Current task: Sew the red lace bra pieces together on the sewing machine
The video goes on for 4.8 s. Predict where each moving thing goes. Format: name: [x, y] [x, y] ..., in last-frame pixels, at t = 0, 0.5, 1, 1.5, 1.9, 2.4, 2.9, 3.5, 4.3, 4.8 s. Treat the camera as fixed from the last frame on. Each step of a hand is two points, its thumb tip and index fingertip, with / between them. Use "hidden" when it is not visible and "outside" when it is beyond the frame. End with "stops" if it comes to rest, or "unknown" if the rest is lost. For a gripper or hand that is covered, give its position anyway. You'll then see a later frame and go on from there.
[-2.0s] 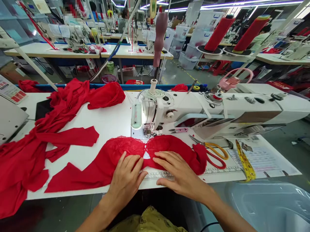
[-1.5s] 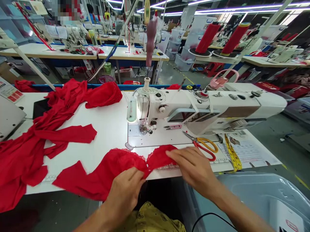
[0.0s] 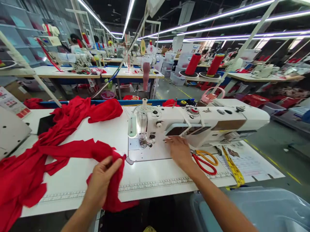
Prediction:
red lace bra with white label: [110, 169] [117, 167] [115, 166] [115, 166] [115, 166] [115, 165] [116, 165] [115, 164] [119, 158] hidden
pink thread snips: [168, 140] [160, 146] [140, 165] [140, 167] [140, 166] [140, 167] [140, 167] [139, 168] [149, 154] [157, 155]
awl with mauve handle: [146, 76] [146, 76] [146, 76] [146, 76] [146, 76] [146, 76] [146, 76] [146, 76] [146, 76] [152, 109]
left hand: [120, 159]/[118, 158] [135, 167]/[133, 170] [135, 165]/[132, 172] [134, 166]/[133, 171] [134, 166]/[132, 172] [134, 166]/[133, 171] [134, 167]/[133, 172] [132, 168]/[132, 166] [127, 168]/[123, 162] unknown
right hand: [172, 145]/[164, 141] [167, 149]/[162, 149] [141, 168]/[147, 172] [140, 169]/[146, 173] [141, 169]/[146, 173] [141, 169]/[145, 174] [140, 169]/[144, 174] [140, 170]/[144, 175] [149, 157]/[155, 150] unknown

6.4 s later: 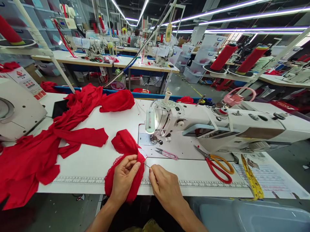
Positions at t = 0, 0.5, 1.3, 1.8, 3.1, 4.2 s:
red lace bra with white label: [126, 158] [126, 157] [126, 156] [126, 157] [123, 159] [120, 162]
awl with mauve handle: [148, 167] [148, 166] [147, 166] [155, 155] [139, 154] [141, 157]
left hand: [140, 162]/[139, 157] [140, 161]/[138, 157] [141, 161]/[139, 158] [142, 164]/[139, 158] [124, 169]/[132, 165] [129, 172]/[134, 171]
right hand: [153, 170]/[152, 178] [152, 169]/[152, 178] [152, 169]/[151, 178] [158, 160]/[154, 166] [143, 159]/[137, 160] [141, 165]/[143, 171]

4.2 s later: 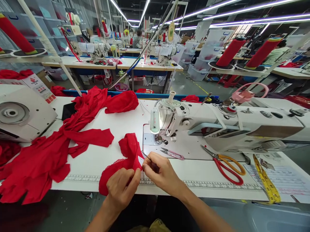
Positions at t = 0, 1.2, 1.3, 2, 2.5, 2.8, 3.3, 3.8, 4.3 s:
red lace bra with white label: [126, 161] [128, 162] [128, 163] [127, 162] [127, 162] [126, 162] [129, 157] [130, 156] [131, 159]
awl with mauve handle: [146, 157] [149, 176] [149, 176] [149, 177] [147, 176] [146, 174] [147, 169] [148, 179] [151, 167]
left hand: [135, 172]/[140, 170] [137, 174]/[141, 173] [137, 175]/[141, 173] [139, 176]/[142, 173] [139, 177]/[142, 173] [138, 174]/[141, 173] [139, 164]/[141, 159] [138, 165]/[144, 163] [140, 167]/[142, 168]
right hand: [146, 165]/[149, 171] [153, 183]/[159, 198] [153, 183]/[158, 197] [152, 184]/[155, 199] [150, 182]/[150, 197] [148, 179]/[154, 191] [149, 174]/[152, 184] [152, 183]/[151, 192] [150, 167]/[144, 168]

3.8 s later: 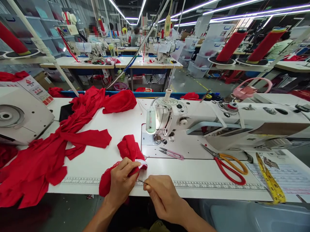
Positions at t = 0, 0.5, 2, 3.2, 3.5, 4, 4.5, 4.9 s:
pink thread snips: [172, 153] [172, 153] [151, 173] [154, 170] [153, 169] [153, 162] stops
awl with mauve handle: [143, 182] [145, 170] [196, 147] stops
left hand: [135, 166]/[141, 164] [137, 169]/[139, 170] [135, 168]/[138, 171] [133, 173]/[138, 172] [135, 177]/[140, 175] [136, 176]/[142, 173] [138, 179]/[145, 176] [138, 180]/[145, 177]
right hand: [149, 186]/[148, 195] [146, 169]/[141, 171] [151, 173]/[160, 180] [144, 174]/[145, 171] [146, 172]/[151, 176] [144, 167]/[150, 173] stops

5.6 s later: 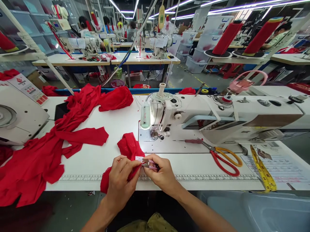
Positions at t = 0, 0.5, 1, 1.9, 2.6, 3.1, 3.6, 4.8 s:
pink thread snips: [151, 166] [150, 166] [157, 163] [153, 169] [154, 170] [153, 170] [153, 171] [156, 166]
left hand: [138, 165]/[141, 163] [139, 165]/[140, 168] [137, 167]/[140, 169] [139, 171]/[142, 171] [140, 173]/[143, 172] [141, 173]/[144, 172] [142, 174]/[145, 173] [138, 164]/[139, 164]
right hand: [145, 166]/[143, 165] [144, 167]/[143, 168] [151, 166]/[151, 164] [155, 173]/[159, 173] [156, 174]/[160, 169] [156, 174]/[160, 170] [158, 174]/[160, 167] [145, 168]/[150, 164]

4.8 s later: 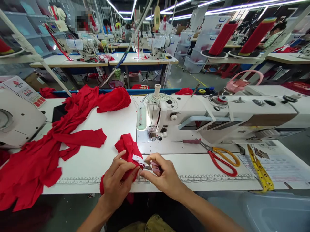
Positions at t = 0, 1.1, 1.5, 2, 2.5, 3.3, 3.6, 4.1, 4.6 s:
red lace bra with white label: [126, 158] [123, 161] [121, 162] [121, 160] [115, 172] [68, 191] [119, 188] [114, 180] [152, 230]
pink thread snips: [153, 168] [140, 181] [151, 160] [172, 154] stops
left hand: [135, 165]/[136, 166] [126, 169]/[131, 168] [123, 168]/[130, 168] [125, 166]/[129, 166] [100, 180]/[106, 174] [71, 153]/[81, 147] [121, 159]/[125, 157] [134, 190]/[139, 182] [154, 207]/[157, 193]
right hand: [142, 170]/[147, 165] [144, 166]/[137, 167] [146, 161]/[147, 157] [141, 165]/[141, 156] [133, 165]/[125, 166] [97, 158]/[91, 157] [138, 160]/[133, 161] [143, 160]/[130, 160] [151, 203]/[146, 216]

